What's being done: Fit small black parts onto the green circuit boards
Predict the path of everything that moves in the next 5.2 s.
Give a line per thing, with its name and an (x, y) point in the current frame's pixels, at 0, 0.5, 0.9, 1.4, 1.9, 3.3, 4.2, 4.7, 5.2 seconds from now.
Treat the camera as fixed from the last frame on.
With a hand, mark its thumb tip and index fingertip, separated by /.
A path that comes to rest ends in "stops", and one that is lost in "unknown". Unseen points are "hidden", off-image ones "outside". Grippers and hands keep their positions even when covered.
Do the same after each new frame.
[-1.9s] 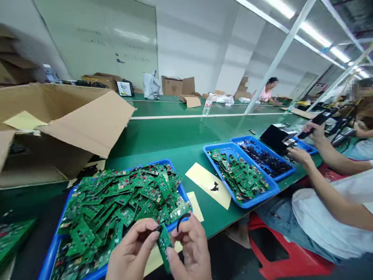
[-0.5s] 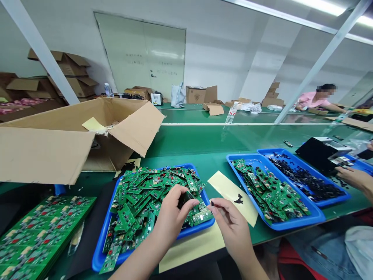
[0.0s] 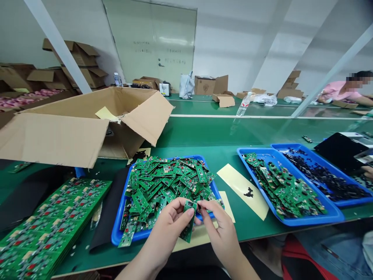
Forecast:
small green circuit board: (188, 221) (182, 241) (183, 251) (179, 229) (184, 231) (186, 238) (189, 226) (193, 233) (193, 231)
small black part: (199, 206) (194, 228) (198, 242) (199, 225) (191, 220) (189, 218) (192, 219) (194, 231) (198, 237)
left hand: (199, 207)/(196, 211) (194, 228)/(191, 234) (196, 240)/(193, 245) (187, 221)/(189, 223) (190, 223)/(197, 214) (193, 218)/(197, 220) (193, 221)/(195, 239) (199, 232)/(200, 249) (192, 239)/(196, 215)
right hand: (204, 211)/(195, 208) (195, 233)/(194, 228) (195, 242)/(191, 216) (207, 226)/(201, 231) (199, 225)/(191, 227) (198, 222)/(191, 227) (202, 221)/(193, 223) (201, 232)/(193, 211) (208, 222)/(198, 249)

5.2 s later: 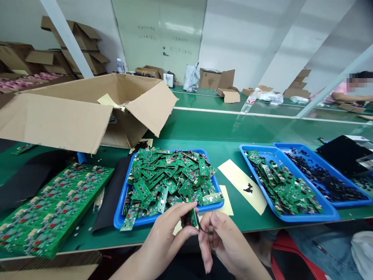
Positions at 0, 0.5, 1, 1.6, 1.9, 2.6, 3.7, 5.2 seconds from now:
small green circuit board: (194, 219) (193, 224) (194, 223) (196, 216) (194, 219) (188, 226) (196, 216) (195, 218)
small black part: (199, 226) (196, 227) (196, 219) (199, 217) (192, 216) (193, 210) hidden hidden
left hand: (193, 227)/(198, 205) (189, 224)/(197, 207) (195, 234)/(198, 215) (193, 230)/(200, 210) (189, 226)/(204, 208) (193, 211)/(197, 238) (188, 216)/(198, 206) (194, 221)/(199, 210)
right hand: (210, 211)/(198, 236) (198, 238)/(198, 248) (196, 231)/(200, 241) (203, 221)/(203, 232) (202, 216)/(200, 222) (205, 208)/(195, 208) (200, 217)/(201, 230) (198, 223)/(200, 226)

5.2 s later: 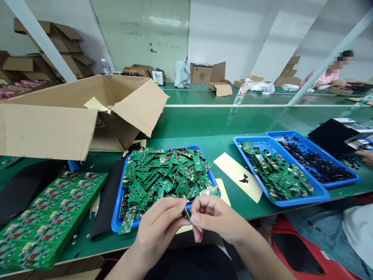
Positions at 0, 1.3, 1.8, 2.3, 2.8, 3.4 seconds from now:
small green circuit board: (188, 215) (184, 238) (274, 163) hidden hidden hidden
left hand: (187, 218)/(191, 207) (195, 219)/(201, 228) (178, 210)/(182, 208) (177, 247)/(174, 255) (174, 232)/(174, 245) (174, 239)/(176, 251)
right hand: (190, 220)/(194, 222) (197, 220)/(191, 215) (280, 163)/(285, 162) (276, 163)/(280, 166) (184, 232)/(177, 235) (173, 233)/(168, 241)

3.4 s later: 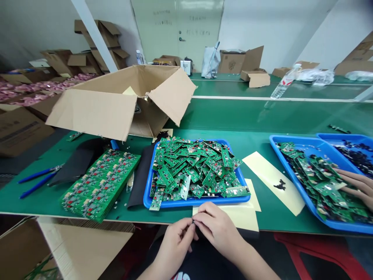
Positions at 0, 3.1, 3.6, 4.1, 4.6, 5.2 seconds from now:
small green circuit board: hidden (189, 181) (220, 213) (218, 205) (218, 211) (220, 211)
thin black strip: (193, 221) (251, 212) (237, 198) (236, 201) (222, 194) (221, 190)
left hand: (199, 224)/(199, 235) (184, 172)/(180, 166) (226, 194)/(221, 195) (227, 193)/(224, 191) (220, 194)/(230, 183) (222, 191)/(229, 179)
right hand: (198, 219)/(193, 224) (256, 214)/(250, 220) (249, 207)/(235, 198) (236, 202)/(230, 203) (231, 198)/(223, 200) (230, 195)/(222, 198)

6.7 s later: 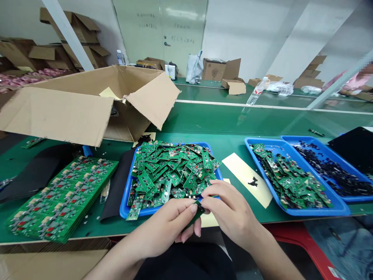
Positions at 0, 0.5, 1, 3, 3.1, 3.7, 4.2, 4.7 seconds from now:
small green circuit board: (196, 212) (202, 212) (194, 194) (146, 178) (165, 189) (183, 199) (186, 201) (185, 204)
thin black strip: (200, 206) (214, 200) (207, 191) (182, 194) (197, 205) (188, 205) stops
left hand: (201, 203)/(201, 236) (207, 214)/(211, 232) (188, 205)/(200, 183) (150, 182)/(149, 165) (159, 189)/(163, 176) (169, 199)/(181, 194) (175, 202)/(186, 192) (183, 211)/(190, 188)
right hand: (212, 201)/(201, 207) (220, 210)/(208, 193) (361, 212)/(322, 188) (197, 193)/(194, 180) (221, 173)/(208, 168) (194, 213)/(182, 198) (194, 210)/(195, 210) (190, 206)/(188, 205)

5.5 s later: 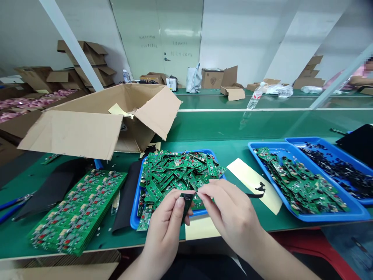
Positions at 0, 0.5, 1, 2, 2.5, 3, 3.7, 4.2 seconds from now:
small green circuit board: (186, 206) (194, 209) (196, 199) (196, 203) (198, 210) (201, 219) (245, 182) (290, 167)
thin black strip: (251, 195) (245, 198) (215, 213) (200, 208) (216, 207) (231, 206) (262, 204) hidden
left hand: (184, 200)/(198, 196) (195, 203)/(198, 225) (191, 205)/(201, 192) (194, 213)/(198, 192) (194, 204)/(204, 196) (193, 202)/(193, 198) (198, 189)/(200, 175) (183, 164)/(177, 161)
right hand: (205, 194)/(199, 200) (206, 200)/(197, 206) outside (203, 206)/(201, 211) (202, 204)/(198, 213) (225, 213)/(225, 209) (253, 189)/(259, 187) (294, 166)/(299, 166)

